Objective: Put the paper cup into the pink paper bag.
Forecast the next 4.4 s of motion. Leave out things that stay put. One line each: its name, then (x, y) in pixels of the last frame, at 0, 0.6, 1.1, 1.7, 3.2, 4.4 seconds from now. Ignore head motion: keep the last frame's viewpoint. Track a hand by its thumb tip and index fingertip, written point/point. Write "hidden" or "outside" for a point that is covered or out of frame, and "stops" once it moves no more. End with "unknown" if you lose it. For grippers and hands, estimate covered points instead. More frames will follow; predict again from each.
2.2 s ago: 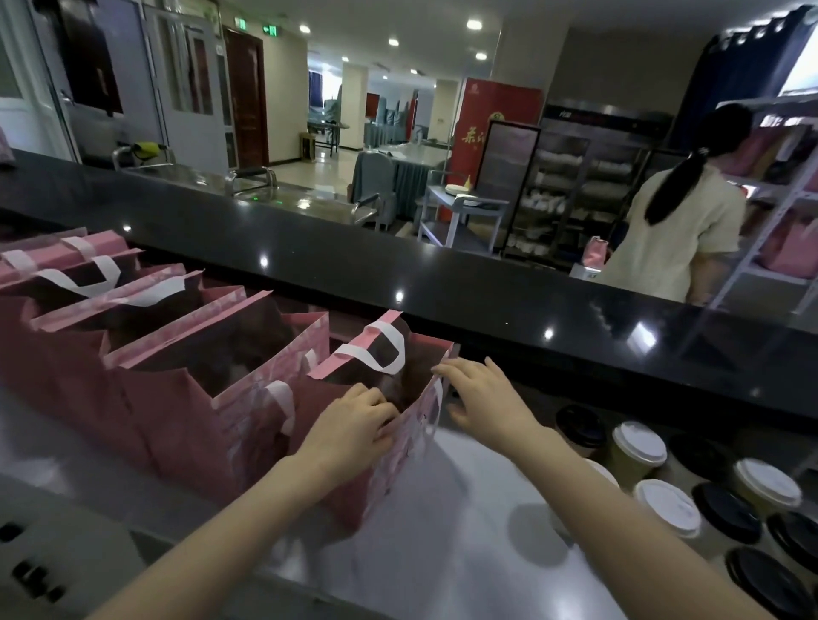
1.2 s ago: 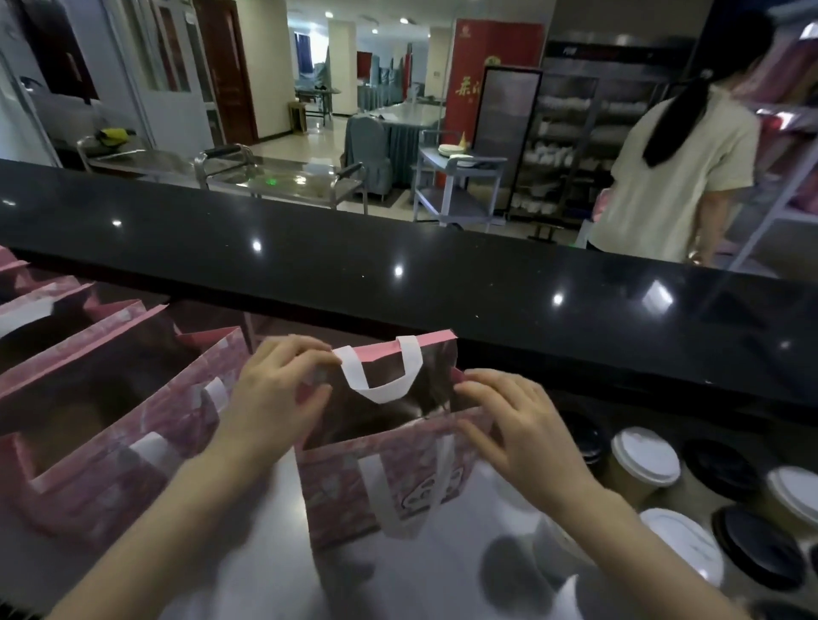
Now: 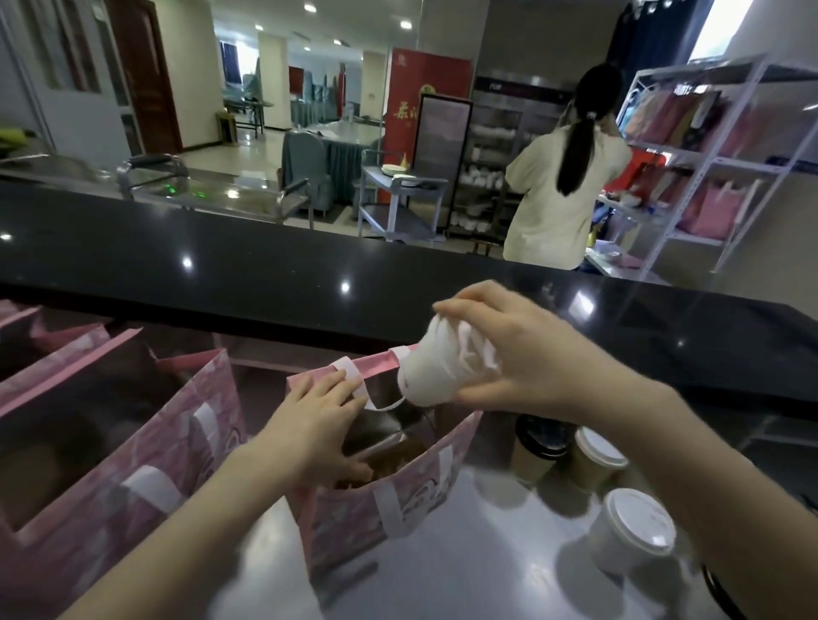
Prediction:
pink paper bag with white handles: (383, 467) (389, 472) (392, 473) (374, 471) (387, 461) (407, 449)
white paper cup with white lid: (441, 363) (393, 470) (361, 473) (345, 484) hidden (369, 471)
brown paper cup with black lid: (537, 447) (537, 447) (537, 447) (537, 447) (537, 447) (530, 376)
left hand: (374, 464)/(371, 387) (372, 546)/(373, 401) (358, 551)/(353, 406) (342, 532)/(340, 401) (431, 438)/(423, 379) (433, 444)/(404, 373)
right hand: (454, 397)/(432, 304) (394, 494)/(366, 424) (367, 502)/(346, 430) (344, 506)/(335, 442) (495, 449)/(484, 440) (533, 399)/(515, 339)

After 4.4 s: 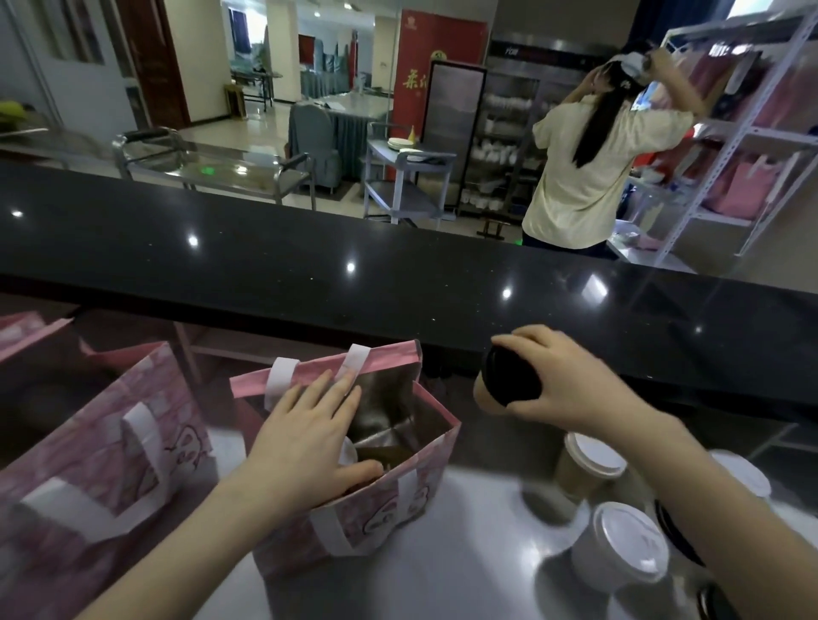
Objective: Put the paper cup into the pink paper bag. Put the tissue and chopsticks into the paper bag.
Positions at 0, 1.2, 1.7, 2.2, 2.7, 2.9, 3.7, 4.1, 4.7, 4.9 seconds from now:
pink paper bag with white handles: (358, 460) (356, 466) (359, 467) (353, 459) (347, 461) (340, 466) (404, 471) (402, 470) (451, 468) (451, 468)
brown paper cup with black lid: (506, 380) (371, 480) (372, 469) (333, 476) (326, 461) (318, 455) hidden hidden hidden hidden
left hand: (387, 457)/(364, 372) (345, 545)/(337, 389) (324, 539)/(329, 387) (311, 506)/(322, 373) (297, 475)/(312, 351) (287, 478)/(308, 356) (414, 483)/(415, 436) (494, 517)/(498, 460) (795, 541)/(799, 535) outside
right hand: (507, 408)/(492, 336) (392, 496)/(367, 433) (380, 497)/(361, 432) (349, 496)/(321, 441) (326, 484)/(317, 426) (336, 444)/(347, 411) (539, 488)/(540, 481) (617, 520)/(606, 497) outside outside

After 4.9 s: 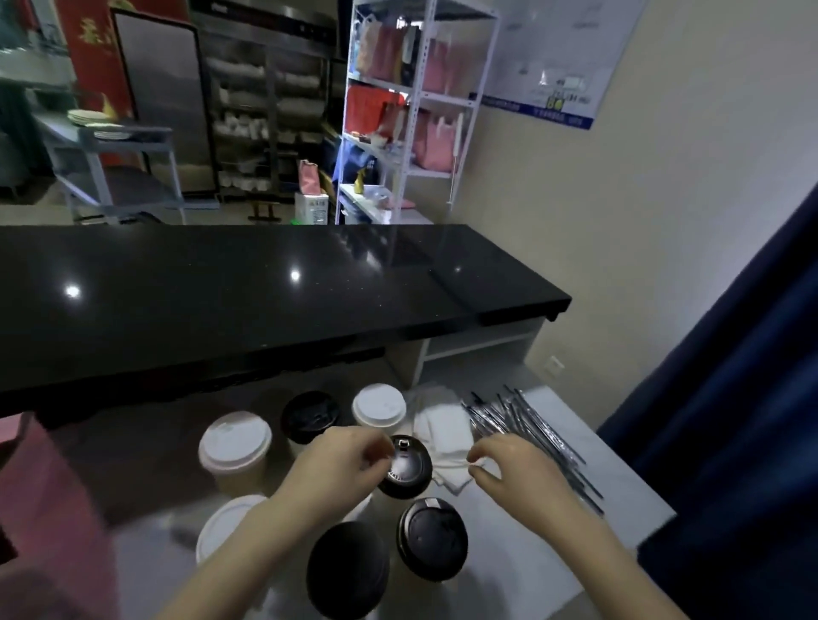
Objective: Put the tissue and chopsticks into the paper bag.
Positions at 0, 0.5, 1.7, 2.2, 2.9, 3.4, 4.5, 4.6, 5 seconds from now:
pink paper bag with white handles: (45, 531) (45, 531) (45, 531) (45, 531) outside outside (47, 510) stops
white tissue: (445, 432) (449, 432) (472, 387) (418, 358) outside outside hidden hidden hidden
left hand: (384, 460)/(392, 456) (447, 414)/(448, 399) (466, 385)/(460, 370) (414, 356)/(409, 348) outside outside (344, 379)/(350, 376) (411, 375)/(417, 374) (515, 415)/(518, 411)
right hand: (469, 462)/(465, 453) (451, 449)/(445, 417) (485, 374)/(479, 370) (425, 357)/(424, 340) outside outside (384, 383)/(377, 377) (445, 384)/(438, 381) (541, 431)/(545, 426)

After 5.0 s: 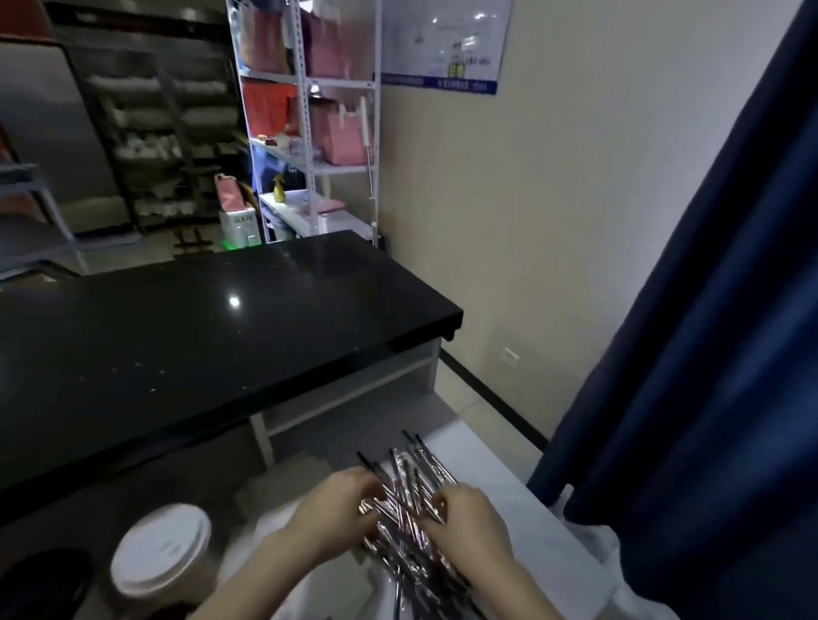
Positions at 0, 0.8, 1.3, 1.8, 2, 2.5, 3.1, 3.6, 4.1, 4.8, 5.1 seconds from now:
wrapped dark chopsticks: hidden (419, 509) (398, 493) (193, 522) outside hidden hidden hidden hidden hidden hidden
left hand: (377, 506)/(386, 494) (400, 510)/(404, 495) (375, 487)/(382, 481) (141, 543)/(157, 520) outside unknown
right hand: (420, 518)/(431, 502) (435, 513)/(432, 510) (416, 499)/(407, 486) (232, 526)/(214, 512) outside unknown

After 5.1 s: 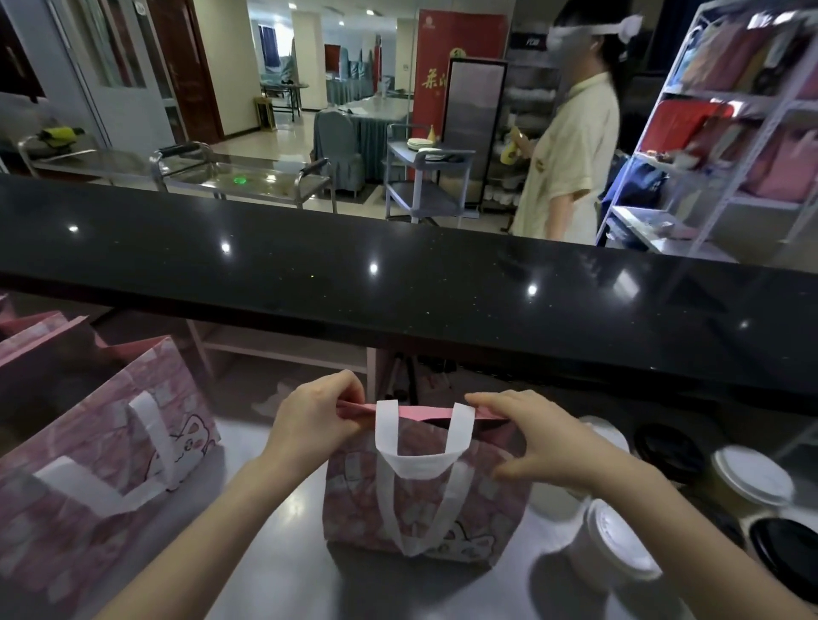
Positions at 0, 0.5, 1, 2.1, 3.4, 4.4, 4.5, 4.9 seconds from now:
left hand: (367, 419)/(354, 409) (325, 424)/(341, 416) (327, 420)/(344, 416) (356, 424)/(355, 412) (415, 425)/(409, 419) (382, 504)/(391, 480) (366, 519)/(375, 474) (361, 583)/(359, 475)
right hand: (489, 471)/(462, 396) (495, 427)/(491, 410) (512, 435)/(514, 413) (499, 429)/(493, 413) (419, 430)/(413, 424) (504, 469)/(505, 443) (484, 532)/(482, 505) (394, 600)/(432, 518)

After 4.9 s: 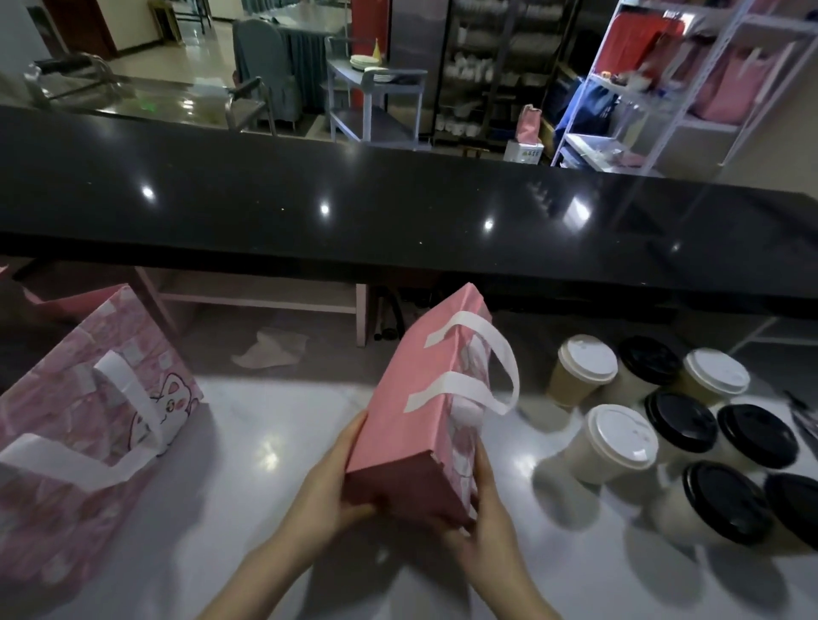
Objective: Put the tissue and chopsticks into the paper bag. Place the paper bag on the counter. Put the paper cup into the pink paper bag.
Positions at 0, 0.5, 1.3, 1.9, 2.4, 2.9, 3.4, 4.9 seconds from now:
pink paper bag with white handles: (422, 412) (454, 311) (510, 191) (503, 170) stops
pink paper bag with white handles: (83, 428) (83, 428) (83, 428) (83, 428) (83, 428) (76, 438) (263, 388) (419, 394)
left hand: (389, 512)/(370, 414) (409, 435)/(348, 324) (499, 242)/(479, 173) (421, 274)/(419, 229) (25, 413)/(12, 379) outside (176, 409)/(168, 405) (398, 398)/(406, 294)
right hand: (422, 521)/(453, 444) (469, 457)/(518, 368) (556, 234)/(582, 163) (539, 216)/(559, 167) (160, 336)/(128, 298) (90, 348)/(84, 360) (318, 350)/(316, 346) (598, 462)/(595, 407)

